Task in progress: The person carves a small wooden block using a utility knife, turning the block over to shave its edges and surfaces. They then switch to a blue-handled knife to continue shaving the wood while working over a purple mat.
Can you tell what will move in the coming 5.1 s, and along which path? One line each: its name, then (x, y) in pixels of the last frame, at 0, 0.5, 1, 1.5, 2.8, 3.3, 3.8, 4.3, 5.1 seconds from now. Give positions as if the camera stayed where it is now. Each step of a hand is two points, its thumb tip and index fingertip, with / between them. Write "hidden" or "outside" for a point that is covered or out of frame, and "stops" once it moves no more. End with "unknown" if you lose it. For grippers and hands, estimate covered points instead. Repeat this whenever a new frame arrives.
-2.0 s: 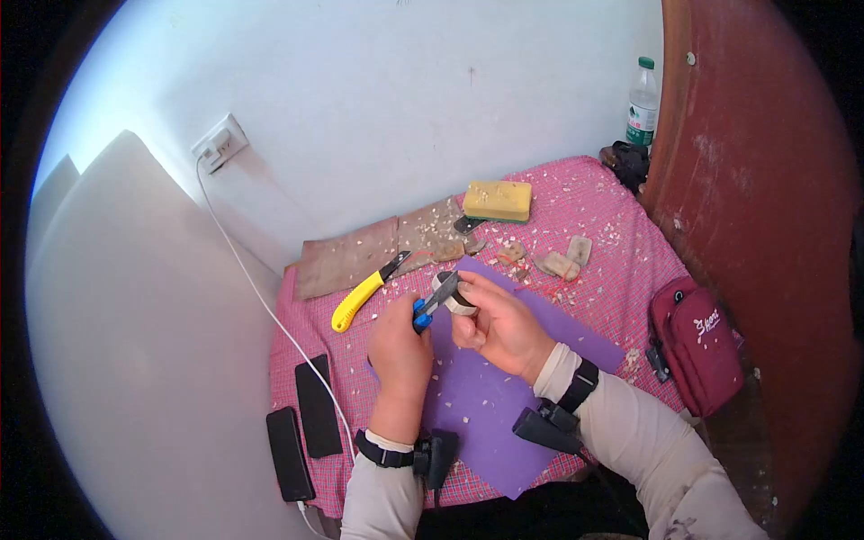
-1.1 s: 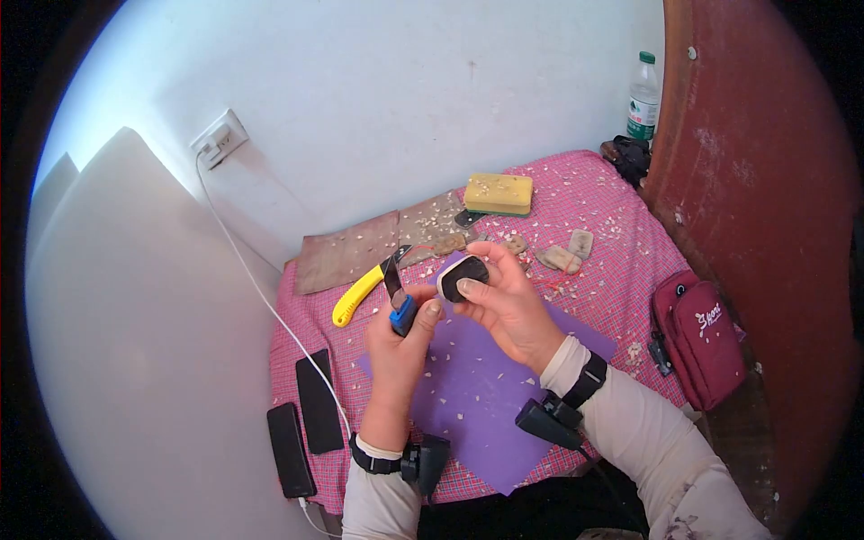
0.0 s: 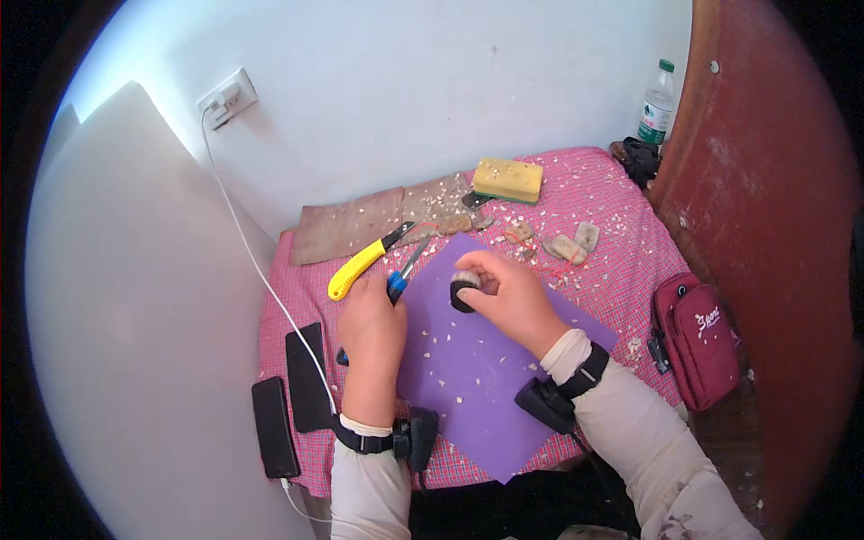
blue utility knife: (383, 300) (379, 307) (406, 299) (377, 300) (332, 327) (322, 337) (334, 339) (356, 323) (412, 301)
small block with black face: (466, 290) (458, 294) (471, 301) (505, 292) (572, 174) (703, 57) (537, 288) (528, 292) (477, 283)
purple mat: (483, 362) (483, 362) (495, 361) (487, 366) (507, 259) (568, 184) (488, 370) (489, 370) (510, 366)
left hand: (395, 296)/(382, 284) (408, 294)/(388, 278) (439, 295)/(437, 262) (402, 289)/(394, 261) (393, 284)/(381, 264) (377, 285)/(372, 276) (388, 289)/(383, 277) (407, 294)/(400, 270) (476, 297)/(471, 273)
right hand: (461, 295)/(461, 269) (468, 310)/(466, 287) (482, 302)/(481, 282) (520, 291)/(520, 275) (577, 186)/(571, 123) (687, 73)/(689, 26) (527, 306)/(535, 273) (530, 299)/(532, 285) (480, 297)/(478, 252)

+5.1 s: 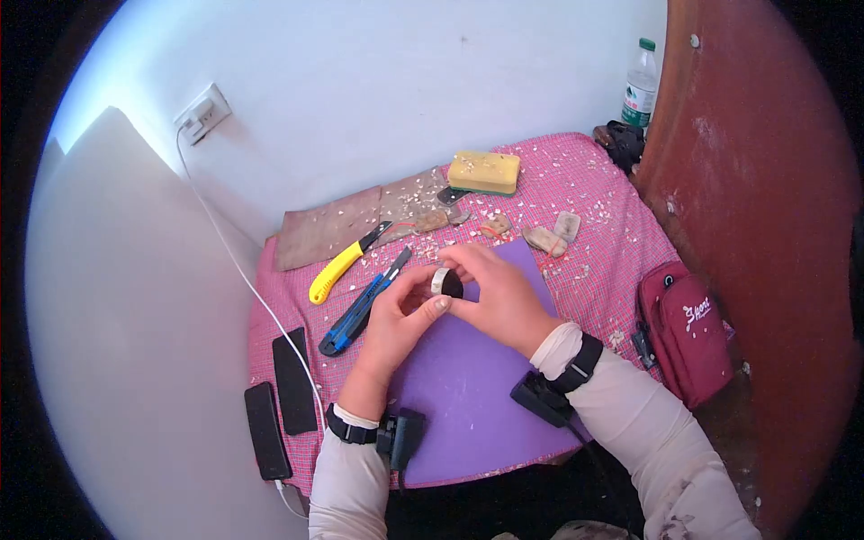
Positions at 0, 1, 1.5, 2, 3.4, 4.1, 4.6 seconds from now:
small block with black face: (447, 283) (431, 284) (438, 268) (434, 277) (432, 288) (435, 290) (408, 272)
beige block with red string: (545, 240) (545, 240) (545, 240) (545, 240) (545, 240) (541, 237) (508, 232)
left hand: (446, 297)/(442, 273) (415, 280)/(407, 258) (419, 283)/(425, 270) (412, 277)/(426, 272) (410, 280)/(416, 276) (414, 282)/(418, 276) (382, 269)/(388, 264)
right hand: (450, 298)/(446, 252) (448, 296)/(443, 270) (459, 273)/(444, 255) (453, 287)/(441, 264) (573, 217)/(584, 202) (540, 245)/(547, 231) (520, 219)/(530, 194)

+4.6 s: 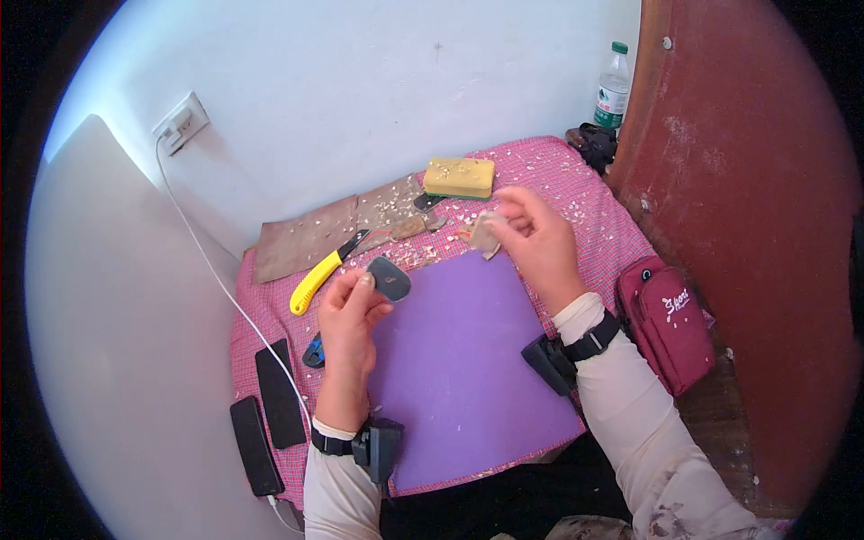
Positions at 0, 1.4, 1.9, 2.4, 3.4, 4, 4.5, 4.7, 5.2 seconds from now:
small block with black face: (389, 278) (425, 284) (422, 282) (423, 279) (425, 271) (421, 259) (420, 265) stops
beige block with red string: (486, 235) (435, 305) (412, 290) (413, 286) (414, 285) (415, 282) (410, 286) (409, 285) (402, 290)
left hand: (363, 276)/(369, 271) (425, 302)/(420, 282) (392, 282)/(399, 272) (395, 283)/(402, 268) (407, 290)/(401, 263) (416, 294)/(405, 259) stops
right hand: (497, 221)/(507, 196) (436, 291)/(438, 264) (427, 318)/(419, 269) (431, 314)/(419, 263) (434, 306)/(427, 265) (432, 294)/(424, 266) stops

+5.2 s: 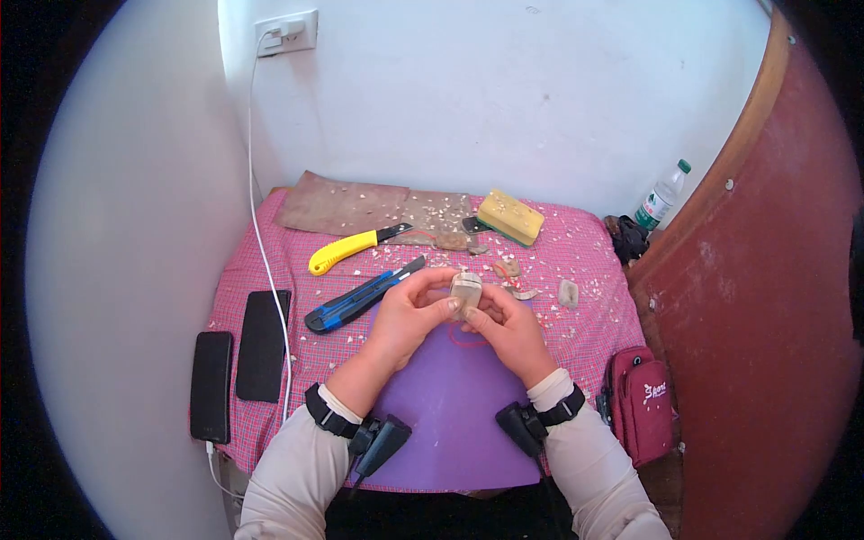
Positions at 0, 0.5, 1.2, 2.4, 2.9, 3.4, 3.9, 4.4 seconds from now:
small block with black face: (467, 279) (466, 277) (456, 299) (465, 285) stops
left hand: (457, 305)/(456, 271) (446, 291)/(446, 270) (439, 286)/(441, 279) (444, 292)/(445, 277) (444, 290)/(445, 275) (443, 289)/(445, 278) (445, 294)/(447, 279) (449, 299)/(449, 276)

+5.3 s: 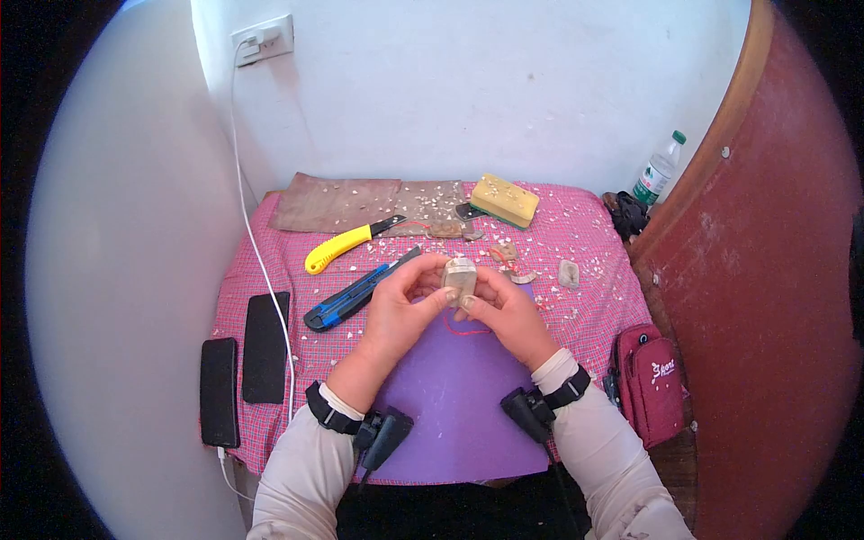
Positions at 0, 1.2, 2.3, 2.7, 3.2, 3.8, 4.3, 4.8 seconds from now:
left hand: (452, 295)/(447, 263) (446, 281)/(448, 266) (443, 285)/(445, 259) (448, 293)/(449, 258) (450, 292)/(449, 259) (437, 273)/(447, 259) (428, 266)/(449, 261) (454, 293)/(445, 267)

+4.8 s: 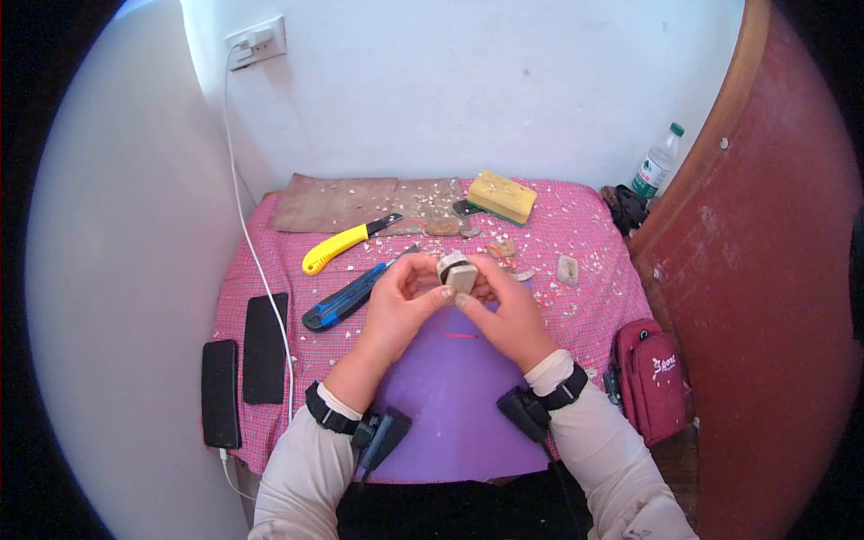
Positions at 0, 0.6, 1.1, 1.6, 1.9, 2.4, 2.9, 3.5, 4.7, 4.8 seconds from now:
blue utility knife: (358, 290) (358, 290) (358, 290) (362, 289) (366, 279) (426, 292) stops
small block with black face: (452, 265) (434, 273) (455, 282) (482, 274) (491, 269) (492, 269) (484, 279) stops
beige block with red string: (462, 279) (491, 282) (575, 239) stops
left hand: (450, 291)/(441, 265) (435, 284)/(428, 267) (450, 296)/(448, 268) (378, 290)/(369, 273) (378, 283)/(373, 261) (443, 300)/(440, 254) (436, 303)/(442, 269) (434, 302)/(439, 274) stops
right hand: (460, 300)/(463, 261) (496, 270)/(506, 240) (467, 290)/(475, 263) (480, 275)/(481, 265) (480, 280)/(478, 259) (481, 276)/(479, 259) (467, 292)/(470, 267) (462, 294)/(473, 264) stops

